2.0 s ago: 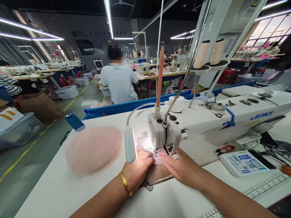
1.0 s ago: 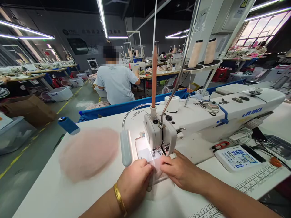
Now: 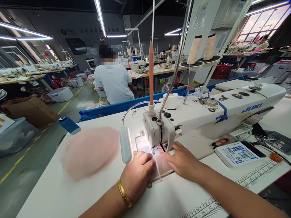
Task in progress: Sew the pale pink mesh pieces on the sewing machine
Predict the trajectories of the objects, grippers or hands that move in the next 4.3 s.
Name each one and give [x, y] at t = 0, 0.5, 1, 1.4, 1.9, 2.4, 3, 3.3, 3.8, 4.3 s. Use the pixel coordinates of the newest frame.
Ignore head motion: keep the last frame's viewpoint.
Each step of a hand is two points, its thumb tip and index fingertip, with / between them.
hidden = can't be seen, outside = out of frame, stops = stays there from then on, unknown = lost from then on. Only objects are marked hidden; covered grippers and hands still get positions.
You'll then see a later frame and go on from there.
pale pink mesh piece: [159, 165] [159, 166] [156, 163] [156, 160] [157, 159] [157, 163] [157, 161] [155, 159] [154, 156] [147, 170]
left hand: [151, 163]/[155, 165] [153, 167]/[158, 170] [148, 163]/[155, 164] [157, 166]/[155, 161] [152, 158]/[154, 160] [155, 171]/[159, 178] [151, 163]/[156, 166] [150, 161]/[155, 164] [147, 156]/[151, 153] [143, 176]/[142, 181]

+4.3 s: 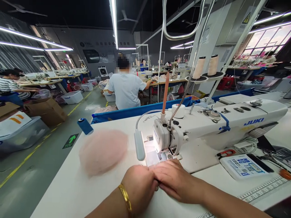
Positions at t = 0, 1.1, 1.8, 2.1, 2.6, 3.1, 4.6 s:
pale pink mesh piece: [155, 172] [162, 170] [164, 173] [164, 174] [168, 177] [169, 182] [169, 179]
left hand: [151, 178]/[150, 181] [157, 166]/[163, 160] [158, 167]/[165, 167] [158, 165]/[164, 168] [160, 172]/[166, 176] [160, 174]/[160, 178] [159, 168]/[164, 162]
right hand: [163, 182]/[152, 178] [169, 167]/[169, 171] [170, 169]/[169, 173] [170, 169]/[168, 173] [173, 175]/[173, 178] [170, 167]/[172, 171] unknown

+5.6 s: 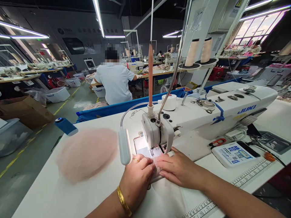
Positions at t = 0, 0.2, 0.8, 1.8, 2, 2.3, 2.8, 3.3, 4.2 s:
pale pink mesh piece: [159, 173] [157, 171] [157, 170] [156, 168] [156, 166] [155, 165] [156, 162] [155, 165] [157, 163]
left hand: [150, 166]/[155, 170] [148, 161]/[150, 170] [147, 164]/[152, 172] [148, 164]/[154, 168] [147, 162]/[153, 166] [148, 160]/[152, 163] [147, 161]/[145, 160] [149, 178]/[152, 177] [152, 172]/[157, 175]
right hand: [161, 171]/[161, 171] [160, 167]/[159, 169] [160, 167]/[161, 171] [163, 163]/[166, 169] [163, 161]/[163, 167] [164, 159]/[159, 160] [165, 156]/[157, 154] [164, 168]/[161, 172] [166, 162]/[159, 164]

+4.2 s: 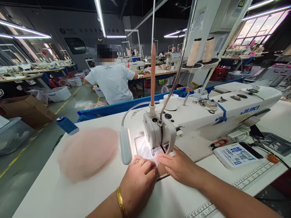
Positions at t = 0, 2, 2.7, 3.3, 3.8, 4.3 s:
pale pink mesh piece: [158, 163] [159, 165] [174, 173] [178, 167] [178, 178] [157, 186]
pale pink mesh piece: hidden [81, 160] [87, 152] stops
left hand: [153, 172]/[158, 175] [56, 139]/[54, 143] [127, 182]/[128, 175] [177, 175]/[176, 186] [180, 180]/[176, 191] [143, 187]/[136, 196]
right hand: [167, 162]/[160, 164] [166, 163]/[157, 166] outside/[167, 205] [194, 177]/[190, 162] [184, 178]/[178, 157] [177, 176]/[170, 164]

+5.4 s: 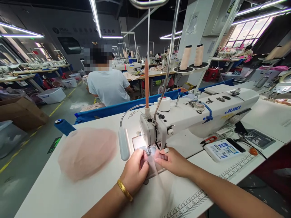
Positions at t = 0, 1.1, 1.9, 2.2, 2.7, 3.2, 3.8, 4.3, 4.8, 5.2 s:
pale pink mesh piece: [155, 170] [157, 173] [157, 175] [156, 176] [157, 177] [156, 176] [158, 172] [158, 169] stops
left hand: [148, 161]/[146, 163] [152, 161]/[153, 169] [154, 164]/[150, 164] [154, 164]/[150, 165] [155, 164]/[151, 167] [149, 159]/[149, 161] [150, 161]/[154, 163] [149, 161]/[153, 159] [149, 167]/[151, 163] [147, 178]/[148, 179]
right hand: [156, 159]/[157, 162] [155, 162]/[156, 163] [156, 161]/[156, 165] [156, 162]/[158, 166] [157, 162]/[159, 166] [156, 155]/[156, 160] [159, 156]/[154, 160] [159, 153]/[152, 154] [160, 157]/[153, 157] [162, 168]/[161, 172]

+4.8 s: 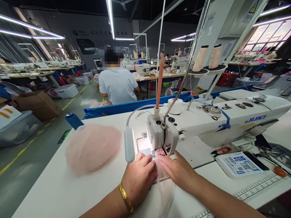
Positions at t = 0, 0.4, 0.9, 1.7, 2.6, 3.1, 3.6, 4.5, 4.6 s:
pale pink mesh piece: [161, 174] [160, 174] [157, 160] [160, 174] [159, 167] [157, 158] stops
left hand: [153, 170]/[155, 167] [150, 183]/[151, 184] [148, 167]/[150, 166] [152, 174]/[155, 182] [149, 167]/[155, 171] [148, 166]/[152, 164] [155, 161]/[151, 169] [151, 166]/[151, 168] [152, 165]/[151, 168]
right hand: [165, 161]/[158, 161] [167, 175]/[166, 179] [163, 154]/[160, 157] [166, 177]/[169, 181] [167, 166]/[161, 166] [163, 156]/[158, 158] stops

